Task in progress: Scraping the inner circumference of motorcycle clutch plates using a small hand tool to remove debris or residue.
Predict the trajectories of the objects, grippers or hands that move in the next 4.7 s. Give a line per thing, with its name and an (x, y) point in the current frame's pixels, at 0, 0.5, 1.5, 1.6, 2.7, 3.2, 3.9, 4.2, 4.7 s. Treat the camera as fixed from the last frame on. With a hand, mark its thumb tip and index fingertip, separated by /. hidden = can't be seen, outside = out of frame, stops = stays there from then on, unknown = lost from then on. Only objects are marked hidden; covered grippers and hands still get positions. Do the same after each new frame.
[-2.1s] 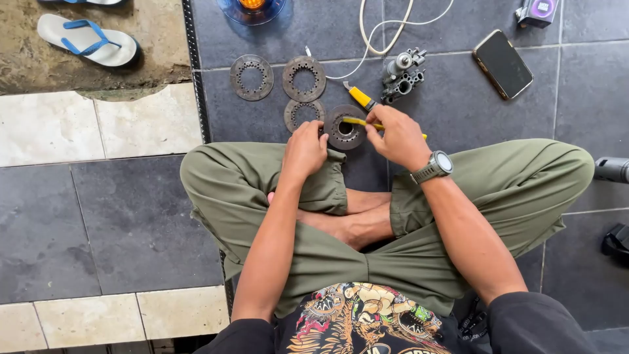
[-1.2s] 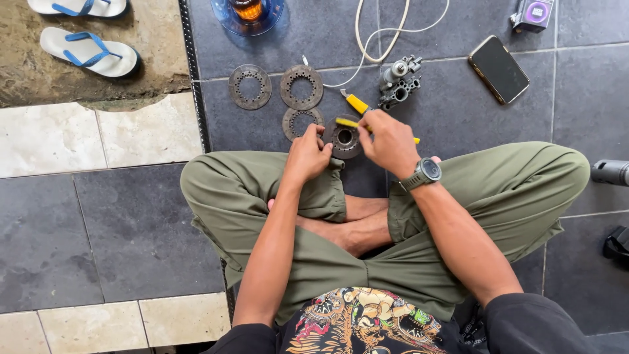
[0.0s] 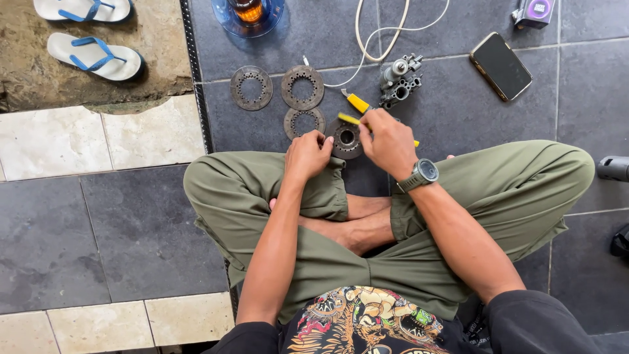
yellow toothbrush: (371, 128) (361, 136) (363, 123) (351, 133) (355, 126) (362, 130) (350, 126) (367, 122) (367, 121)
dark round clutch plate with center hub: (347, 137) (343, 134) (339, 131) stops
right hand: (361, 127)/(365, 126) (353, 138)/(353, 133) (363, 129)/(358, 117) (354, 139)/(348, 129) (359, 130)/(356, 130) (369, 137)/(363, 131) (357, 134)/(349, 126) (374, 129)/(369, 124) (372, 126)/(370, 123)

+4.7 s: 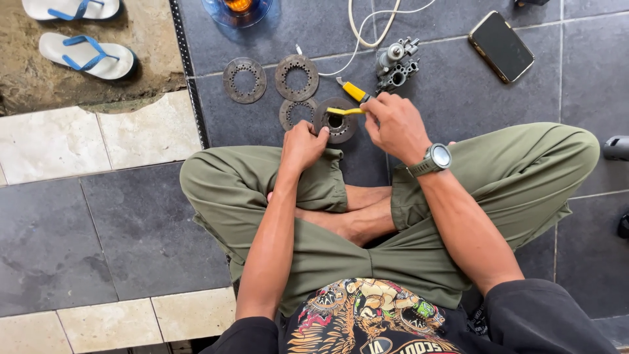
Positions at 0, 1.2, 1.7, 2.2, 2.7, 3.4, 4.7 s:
yellow toothbrush: (364, 110) (366, 110) (353, 120) (352, 118) (364, 109) (358, 112) (352, 117)
left hand: (325, 133)/(315, 139) (323, 132)/(313, 121) (325, 134)/(310, 114) (325, 133)/(306, 110) (326, 134)/(306, 108) stops
right hand: (369, 115)/(366, 112) (371, 110)/(366, 108) (357, 121)/(351, 118) (356, 119)/(352, 116) (367, 110)/(364, 108) (362, 114)/(358, 111) (354, 118)/(351, 116)

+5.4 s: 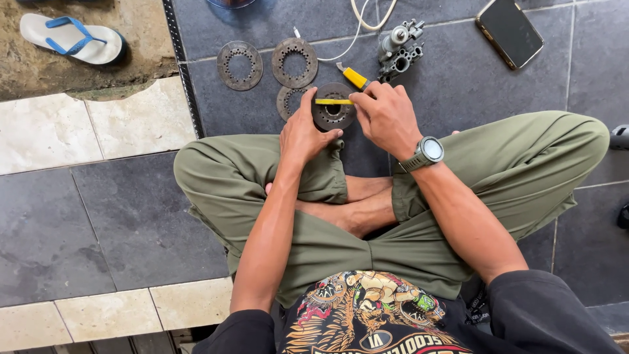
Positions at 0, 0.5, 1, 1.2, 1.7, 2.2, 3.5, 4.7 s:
yellow toothbrush: (354, 102) (349, 112) (357, 100) (354, 102) (347, 110) (358, 97) (345, 112) (355, 101)
left hand: (339, 133)/(315, 89) (341, 132)/(312, 90) (327, 119)/(302, 92) (318, 121)/(302, 94) (320, 120)/(303, 95) (324, 121)/(306, 98) (323, 118)/(317, 115) (320, 115)/(315, 110)
right hand: (357, 103)/(353, 100) (350, 113)/(346, 110) (358, 103)/(356, 100) (356, 104)/(354, 101) (350, 113)/(348, 110) (360, 102)/(359, 97) (351, 119)/(342, 105) (361, 109)/(355, 103)

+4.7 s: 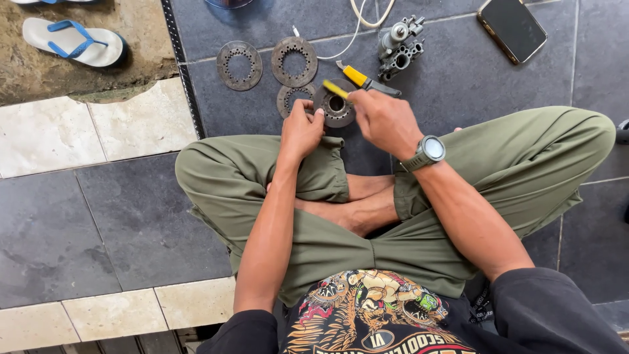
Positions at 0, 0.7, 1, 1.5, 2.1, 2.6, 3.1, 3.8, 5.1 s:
yellow toothbrush: (353, 99) (355, 97) (353, 98) (350, 104) (354, 98) (346, 109) (354, 97) (352, 98) (340, 110)
right hand: (359, 107)/(352, 101) (360, 104)/(353, 96) (360, 102)/(351, 95) (353, 112)/(349, 100) (358, 106)/(351, 93) (350, 117)/(343, 105) (357, 104)/(350, 92) (354, 105)/(348, 94) (346, 118)/(337, 106)

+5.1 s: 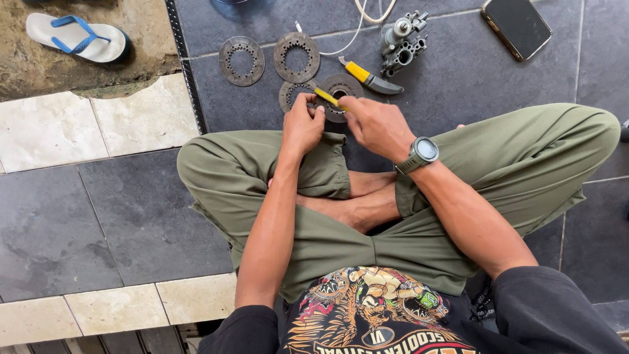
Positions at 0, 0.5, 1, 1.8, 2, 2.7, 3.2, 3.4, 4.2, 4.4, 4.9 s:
yellow toothbrush: (344, 107) (355, 98) (349, 104) (343, 107) (355, 98) (352, 98) (344, 107) (356, 93) (356, 96) (349, 103) (357, 95)
right hand: (349, 116)/(340, 103) (357, 106)/(350, 93) (351, 112)/(345, 98) (347, 116)/(340, 102) (354, 106)/(349, 94) (354, 105)/(347, 94) (350, 113)/(339, 100) (361, 98)/(350, 84) (359, 102)/(351, 88) (354, 111)/(343, 97) (363, 100)/(355, 86)

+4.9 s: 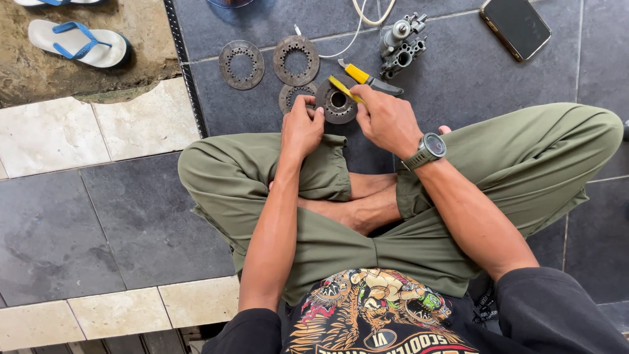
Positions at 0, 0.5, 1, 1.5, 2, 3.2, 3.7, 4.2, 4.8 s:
yellow toothbrush: (356, 99) (355, 107) (354, 110) (358, 110) (355, 107) (366, 98) (368, 107) (359, 109) (362, 110)
left hand: (319, 113)/(315, 106) (319, 113)/(315, 106) (318, 113)/(314, 106) (319, 113)/(314, 107) (319, 114)/(314, 108) (318, 115)/(316, 89) stops
right hand: (362, 104)/(353, 91) (361, 112)/(353, 100) (359, 115)/(354, 106) (362, 113)/(359, 111) (361, 113)/(359, 112) (369, 104)/(369, 104) (374, 110)/(374, 110) (364, 115)/(362, 114) (368, 115)/(368, 115)

